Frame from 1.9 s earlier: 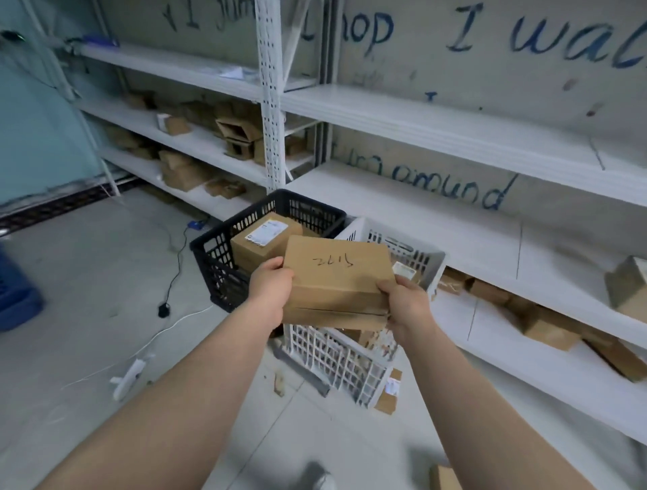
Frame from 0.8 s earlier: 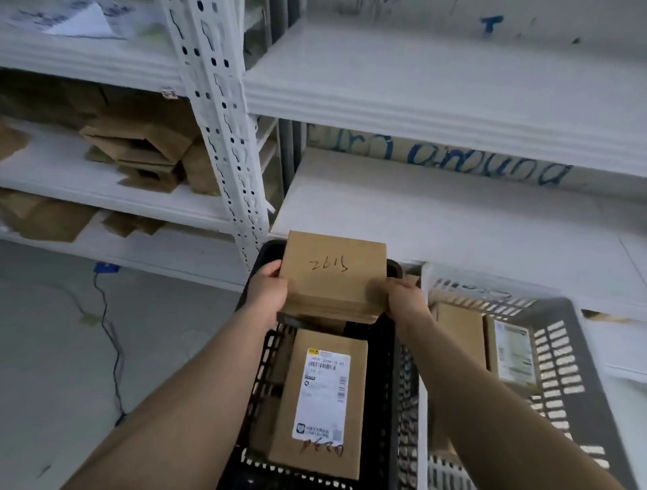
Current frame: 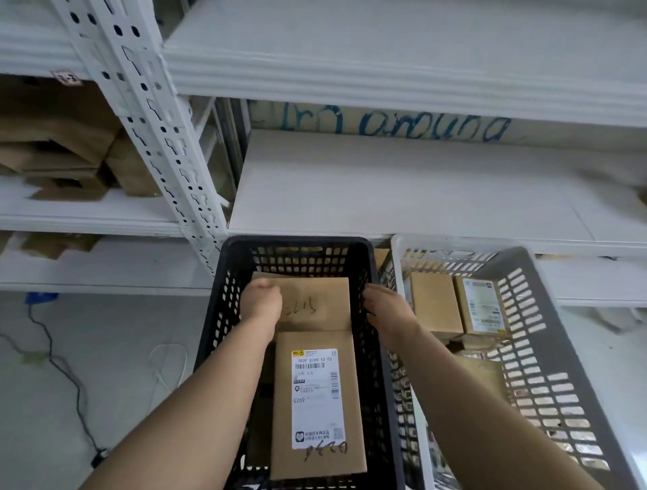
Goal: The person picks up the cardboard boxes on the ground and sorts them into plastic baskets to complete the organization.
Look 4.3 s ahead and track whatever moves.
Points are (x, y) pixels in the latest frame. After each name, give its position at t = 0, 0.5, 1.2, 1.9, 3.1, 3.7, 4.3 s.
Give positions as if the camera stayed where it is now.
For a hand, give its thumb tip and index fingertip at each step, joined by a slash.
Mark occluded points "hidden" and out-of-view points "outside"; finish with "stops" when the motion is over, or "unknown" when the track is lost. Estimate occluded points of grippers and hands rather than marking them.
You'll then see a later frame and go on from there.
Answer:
cardboard box marked 2615: (309, 304) (336, 343) hidden hidden hidden hidden hidden
cardboard box with small blue-and-white label: (434, 370) (434, 370) (434, 370) (434, 370) (434, 370) (466, 385) (479, 399)
left hand: (272, 289)/(271, 280) (482, 336)/(485, 323) outside (641, 467)/outside (437, 384)/(433, 385) (464, 382)/(460, 379) (470, 383)/(474, 398)
right hand: (362, 294)/(359, 286) (568, 382)/(552, 368) outside outside (467, 390)/(460, 381) (494, 387)/(484, 389) (522, 391)/(504, 392)

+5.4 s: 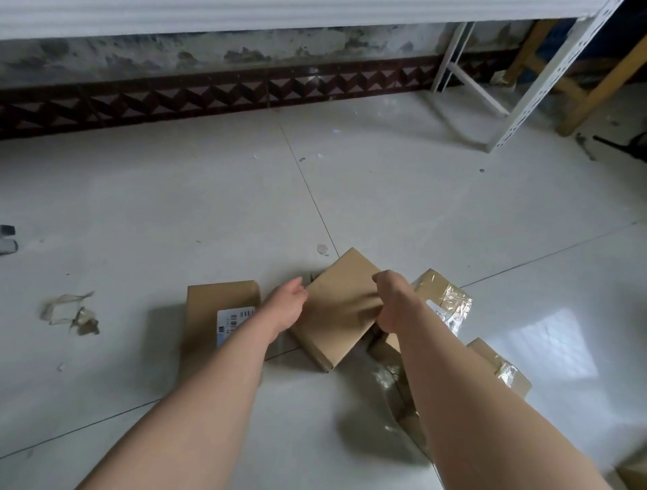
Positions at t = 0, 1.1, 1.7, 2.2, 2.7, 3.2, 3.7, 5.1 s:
cardboard box with small blue-and-white label: (219, 323) (219, 323) (219, 323) (228, 377) (324, 316) hidden hidden hidden
cardboard box with large white-and-yellow label: (339, 308) (318, 333) (225, 293) (226, 302) (318, 148) hidden hidden hidden
left hand: (303, 290)/(300, 277) (275, 311)/(294, 329) (159, 278)/(177, 292) (181, 305)/(210, 318) (222, 168)/(271, 207) unknown
right hand: (375, 282)/(364, 284) (379, 308)/(347, 338) (307, 282)/(275, 292) (264, 302)/(243, 317) (397, 137)/(339, 171) unknown

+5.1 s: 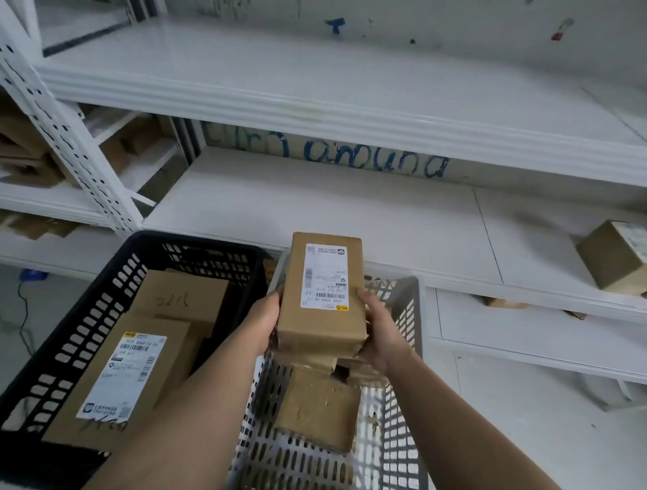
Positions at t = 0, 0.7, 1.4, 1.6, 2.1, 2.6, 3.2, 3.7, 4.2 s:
cardboard box with small blue-and-white label: (308, 361) (308, 318) (300, 306) (300, 306) (300, 306) hidden hidden hidden hidden
cardboard box with large white-and-yellow label: (323, 293) (370, 329) (366, 340) (366, 340) (366, 340) hidden hidden hidden hidden
left hand: (290, 282)/(304, 298) (308, 303)/(316, 308) (334, 324)/(336, 319) (360, 344)/(369, 340) outside unknown
right hand: (355, 289)/(339, 305) (397, 329)/(385, 336) (409, 365)/(411, 353) (440, 419)/(446, 399) outside unknown

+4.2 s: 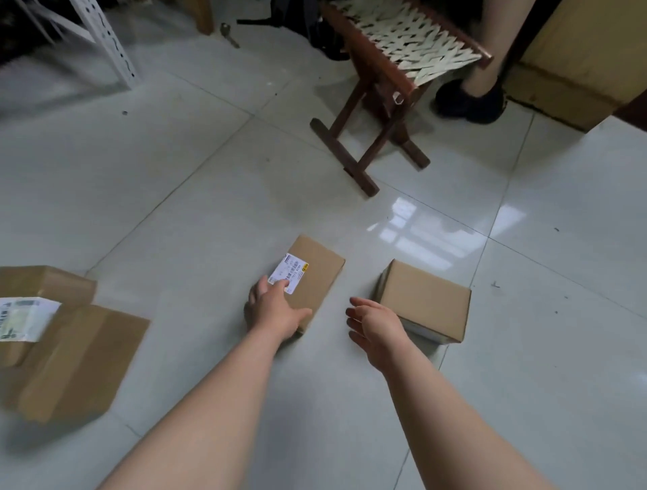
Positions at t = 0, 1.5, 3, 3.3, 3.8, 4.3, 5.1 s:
cardboard box marked 2614: (303, 283) (303, 359) (303, 359) (303, 359) (303, 359) (309, 346) hidden
cardboard box marked 2616: (425, 301) (416, 301) (356, 293) (320, 309) (315, 304) (319, 272) hidden
left hand: (308, 307)/(283, 278) (335, 274)/(330, 264) (301, 260)/(311, 270) (277, 295)/(276, 322) (277, 292)/(291, 321) (281, 273)/(300, 289) unknown
right hand: (356, 314)/(347, 301) (451, 300)/(436, 289) (413, 290)/(394, 265) (365, 281)/(363, 273) (345, 290)/(323, 325) (351, 263)/(331, 277) unknown

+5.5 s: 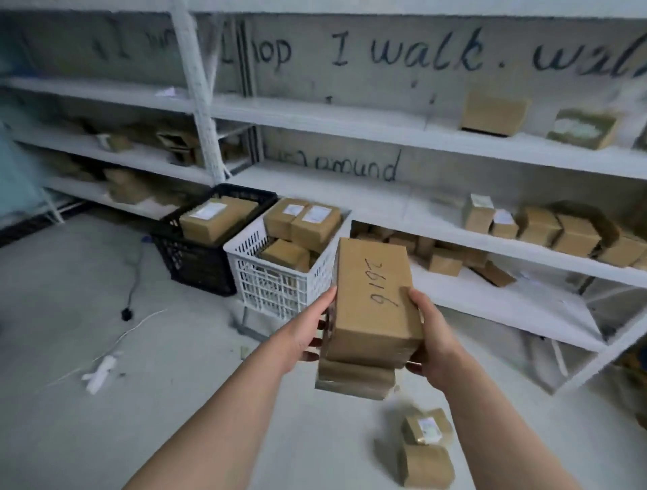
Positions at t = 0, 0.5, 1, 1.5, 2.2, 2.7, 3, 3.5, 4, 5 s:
cardboard box marked 2614: (356, 378) (170, 262) (186, 204) (194, 177) (208, 180) (209, 188) (206, 187) (204, 187) (204, 187) hidden
cardboard box marked 2616: (372, 300) (200, 213) (205, 169) (215, 150) (234, 184) (232, 188) (225, 181) (224, 181) (224, 181) hidden
left hand: (338, 283)/(344, 311) (164, 201)/(177, 223) (181, 175)/(186, 179) (187, 161)/(186, 163) (195, 173)/(198, 177) (197, 184)/(198, 187) (197, 186)/(196, 187) (210, 171)/(214, 172) (261, 196)/(265, 196) (401, 328)/(404, 332)
right hand: (406, 292)/(386, 320) (215, 200)/(212, 219) (217, 158)/(216, 176) (226, 144)/(222, 153) (238, 178)/(238, 187) (234, 185)/(236, 192) (222, 177)/(228, 184) (231, 181)/(244, 187) (270, 213)/(278, 217) (435, 379)/(437, 381)

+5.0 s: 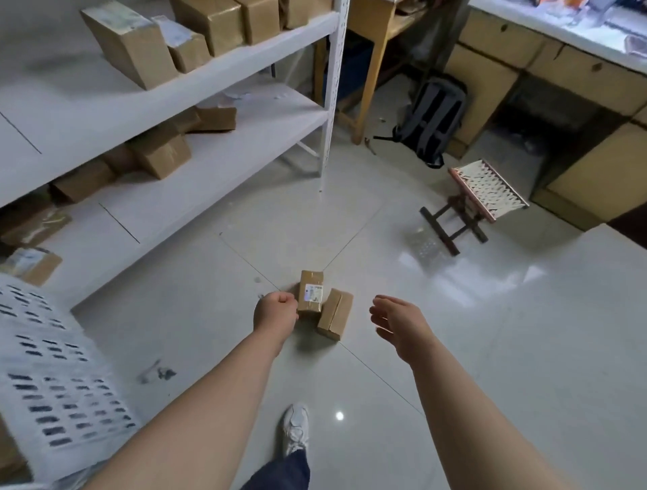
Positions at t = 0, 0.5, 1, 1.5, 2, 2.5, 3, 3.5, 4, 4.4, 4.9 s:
brown cardboard box with taped seam: (335, 313) (335, 313) (335, 311) (341, 310) (353, 308) (357, 294) (354, 296) stops
left hand: (288, 298)/(295, 297) (310, 291)/(308, 287) (314, 300)/(312, 295) (329, 314)/(326, 318) (344, 311)/(341, 309) (334, 285)/(342, 288) (332, 288)/(341, 293) (339, 296)/(343, 297) (325, 300)/(311, 290) (310, 289)/(315, 289) (314, 289)/(316, 291)
right hand: (375, 302)/(371, 299) (359, 293)/(356, 294) (344, 304)/(339, 303) (347, 306)/(349, 307) (360, 308)/(364, 309) (380, 280)/(368, 291) (379, 284)/(367, 296) (371, 285)/(367, 295) (349, 285)/(343, 287) (342, 284)/(333, 287) (349, 281)/(337, 284)

